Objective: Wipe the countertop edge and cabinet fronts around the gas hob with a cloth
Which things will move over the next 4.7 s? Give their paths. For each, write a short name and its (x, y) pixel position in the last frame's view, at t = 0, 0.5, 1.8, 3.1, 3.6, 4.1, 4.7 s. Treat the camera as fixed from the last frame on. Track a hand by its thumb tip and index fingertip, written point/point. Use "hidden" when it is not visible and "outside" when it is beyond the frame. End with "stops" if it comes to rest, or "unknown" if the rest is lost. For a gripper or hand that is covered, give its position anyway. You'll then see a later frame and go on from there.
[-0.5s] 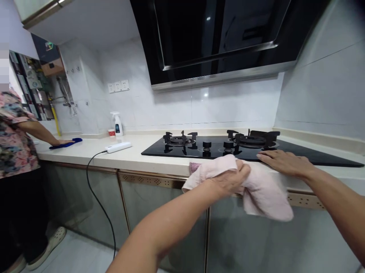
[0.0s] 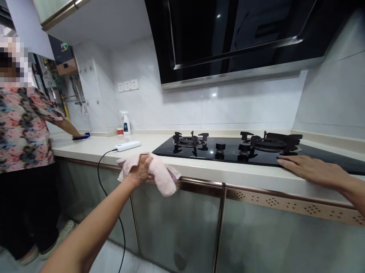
pale pink cloth: (153, 171) (127, 168) (241, 185) (334, 198) (323, 179) (313, 163) (201, 169)
left hand: (153, 174)/(152, 159) (127, 169)/(127, 156) (260, 190)/(257, 168) (175, 152)/(171, 150) stops

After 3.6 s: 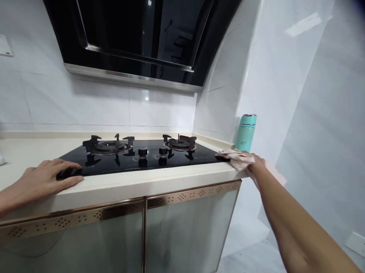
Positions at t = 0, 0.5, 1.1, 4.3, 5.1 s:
pale pink cloth: (206, 172) (202, 161) (115, 193) hidden (80, 199)
left hand: (81, 175)/(79, 168) (81, 175)/(82, 168) (78, 174)/(79, 168) (76, 177)/(79, 170) (69, 181)/(78, 171)

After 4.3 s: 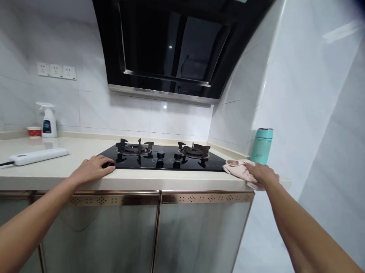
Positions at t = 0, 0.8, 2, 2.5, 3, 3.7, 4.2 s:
pale pink cloth: hidden (116, 183) (254, 187) (254, 166) (208, 171) (126, 179) hidden

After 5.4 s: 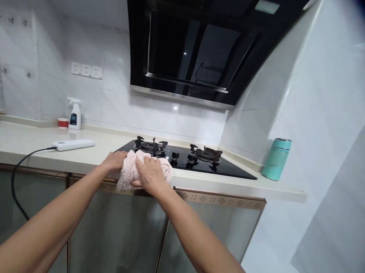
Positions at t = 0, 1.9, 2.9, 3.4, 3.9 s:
pale pink cloth: (140, 170) hidden hidden hidden (184, 169)
left hand: (130, 162)/(132, 159) (137, 158)/(132, 158) stops

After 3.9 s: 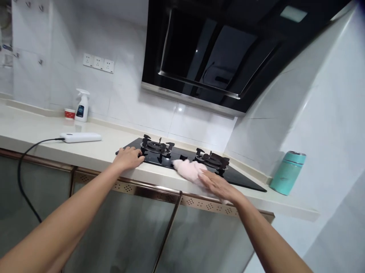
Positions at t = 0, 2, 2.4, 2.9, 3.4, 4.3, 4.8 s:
pale pink cloth: (193, 172) hidden (165, 168) (163, 168) (164, 170) (131, 149) (119, 156)
left hand: (144, 157)/(141, 155) (144, 157)/(141, 156) (141, 154)/(141, 156) (138, 149)/(139, 153) (159, 159)/(158, 155) (135, 147)/(131, 146) (124, 156)/(123, 156)

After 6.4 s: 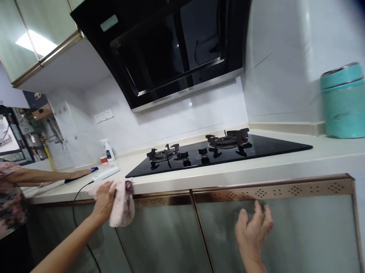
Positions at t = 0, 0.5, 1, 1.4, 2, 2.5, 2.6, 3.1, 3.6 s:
pale pink cloth: (119, 200) (230, 217) (142, 218) (121, 217) (205, 222) (193, 234) (198, 236) (208, 227) (218, 216)
left hand: (118, 192)/(119, 185) (218, 217)/(224, 207) (135, 217)/(138, 204) (122, 216)/(123, 205) (208, 224)/(208, 212) (198, 237)/(197, 225) (202, 240)/(201, 226) (203, 228)/(195, 211) (193, 228)/(186, 213)
right hand: (242, 210)/(255, 202) (239, 214)/(254, 206) (235, 216)/(252, 206) (232, 215)/(250, 207) (236, 217)/(247, 207) (202, 229)/(203, 226) (208, 229)/(208, 227) unknown

